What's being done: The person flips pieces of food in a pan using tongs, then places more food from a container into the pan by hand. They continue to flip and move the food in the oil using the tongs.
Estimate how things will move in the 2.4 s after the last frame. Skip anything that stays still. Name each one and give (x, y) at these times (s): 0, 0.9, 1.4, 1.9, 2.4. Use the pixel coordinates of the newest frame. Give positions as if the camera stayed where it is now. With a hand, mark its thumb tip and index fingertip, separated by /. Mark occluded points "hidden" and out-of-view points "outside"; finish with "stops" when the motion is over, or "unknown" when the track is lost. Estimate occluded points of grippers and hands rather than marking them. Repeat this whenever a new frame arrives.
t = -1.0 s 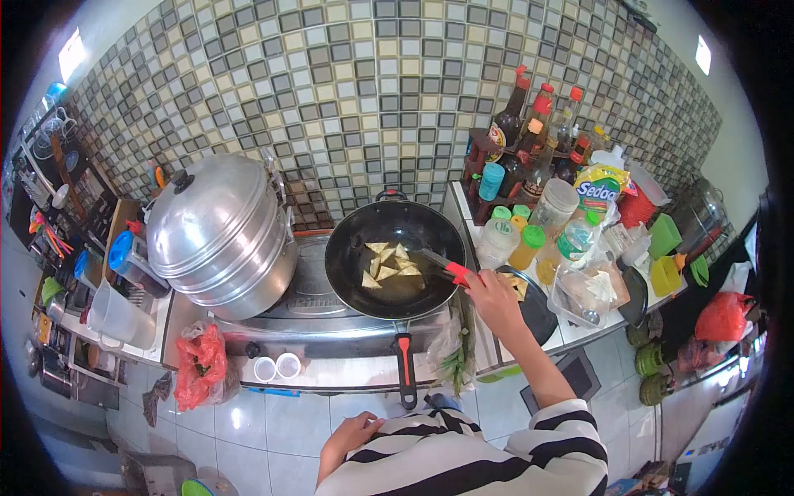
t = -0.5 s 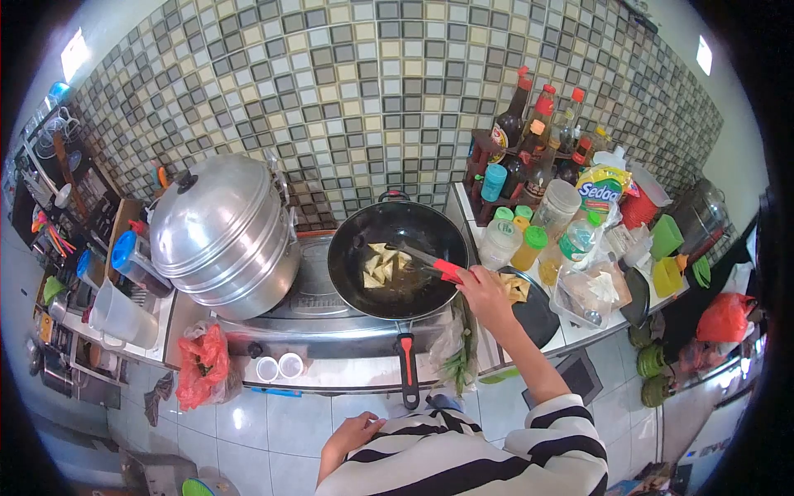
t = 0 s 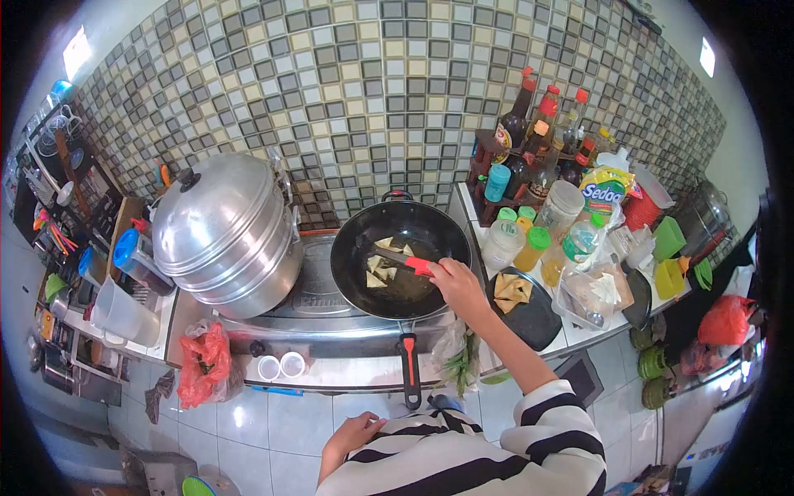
metal tongs with red handles: (408, 260) (400, 236) (408, 249) (421, 256) (413, 260)
right hand: (435, 280)/(434, 267) (428, 262)/(432, 245) (434, 270)/(436, 253) (453, 279)/(455, 262) (443, 280)/(444, 264)

